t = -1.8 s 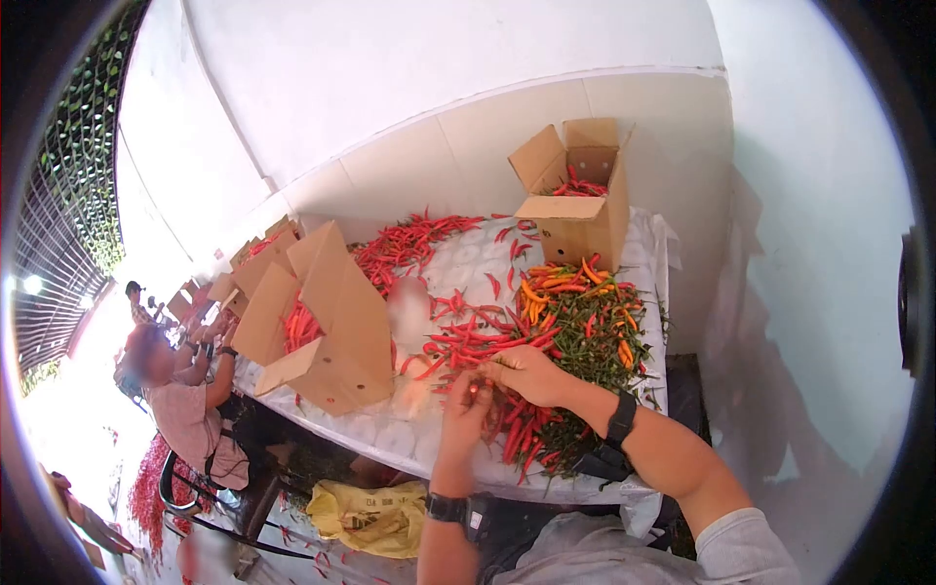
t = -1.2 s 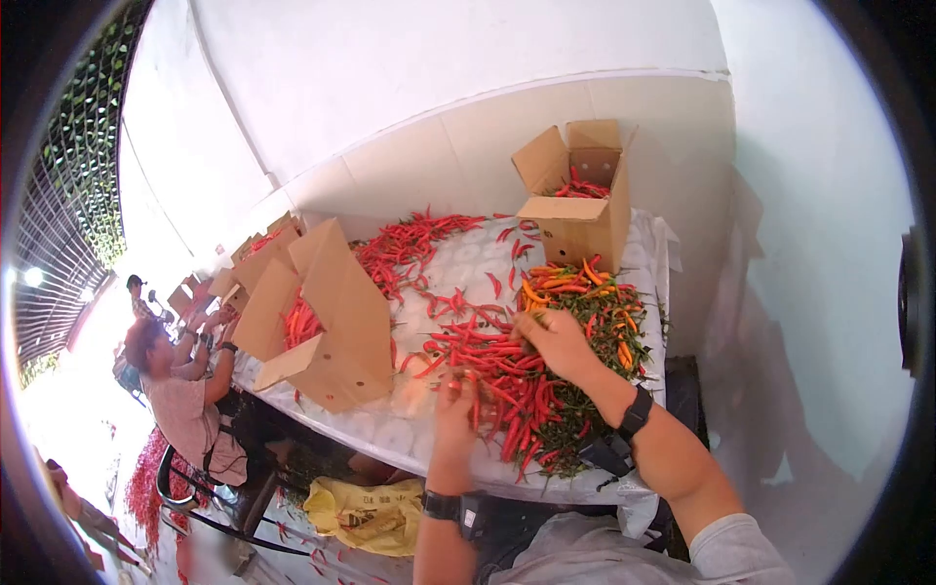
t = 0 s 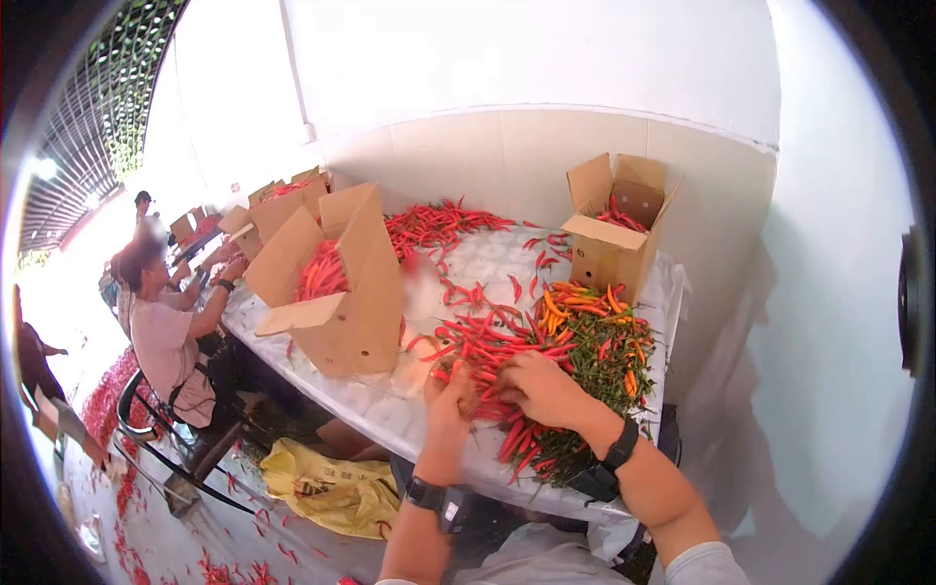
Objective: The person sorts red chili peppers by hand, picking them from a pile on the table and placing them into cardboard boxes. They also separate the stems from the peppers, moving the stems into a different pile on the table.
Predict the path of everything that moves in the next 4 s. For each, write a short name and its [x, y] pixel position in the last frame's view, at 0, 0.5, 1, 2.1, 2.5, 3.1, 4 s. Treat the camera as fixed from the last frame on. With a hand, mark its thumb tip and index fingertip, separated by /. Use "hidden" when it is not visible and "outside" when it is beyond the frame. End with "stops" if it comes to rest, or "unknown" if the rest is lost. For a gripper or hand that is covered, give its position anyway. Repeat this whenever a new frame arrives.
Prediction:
bunch of red chili peppers: [449, 379] [473, 384] [484, 384] [447, 378] [476, 384] [481, 387] [445, 372]
red chili pepper: hidden hidden hidden [536, 365] [495, 381] hidden hidden
left hand: [458, 366]/[460, 365] [487, 376]/[487, 373] [502, 388]/[497, 373] [465, 374]/[466, 370] [502, 387]/[494, 375] [505, 392]/[499, 378] [456, 366]/[457, 359]
right hand: [511, 395]/[505, 387] [507, 371]/[514, 365] [510, 355]/[518, 365] [542, 339]/[541, 332] [508, 374]/[507, 364] [527, 345]/[527, 354] [519, 368]/[523, 356]

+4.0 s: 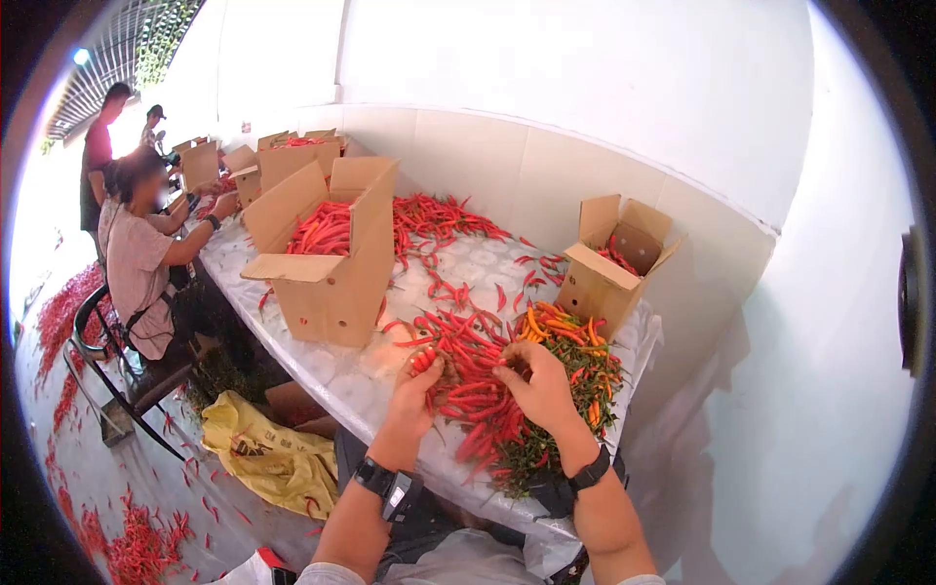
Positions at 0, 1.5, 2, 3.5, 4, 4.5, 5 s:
bunch of red chili peppers: [424, 361] [446, 378] [417, 369] [454, 379] [457, 382] [447, 375] [423, 364]
left hand: [437, 358]/[438, 351] [470, 385]/[465, 369] [427, 360]/[433, 359] [474, 387]/[472, 370] [477, 393]/[470, 370] [463, 378]/[465, 367] [435, 361]/[443, 355]
right hand: [500, 373]/[506, 362] [480, 377]/[489, 375] [485, 409]/[489, 398] [490, 373]/[503, 374] [487, 372]/[492, 383] [531, 342]/[520, 359] [530, 425]/[515, 419]

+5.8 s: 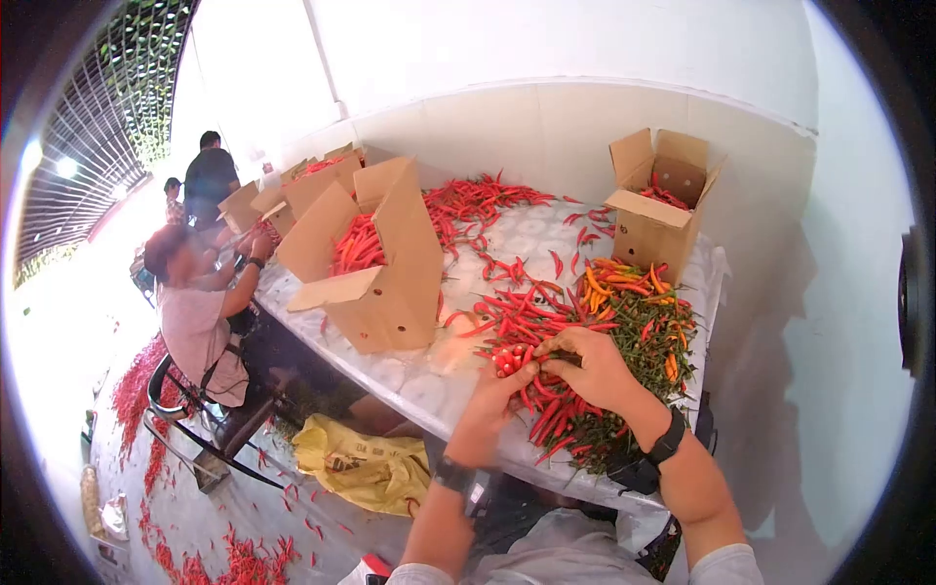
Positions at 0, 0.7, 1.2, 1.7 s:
bunch of red chili peppers: [509, 360] [509, 364] [499, 358] [481, 356]
left hand: [529, 362]/[527, 349] [533, 370]/[530, 355] [507, 355]/[511, 346] [485, 348]/[492, 345]
right hand: [545, 366]/[546, 354] [550, 359]/[556, 360] [588, 315]/[587, 320] [588, 359]/[583, 350]

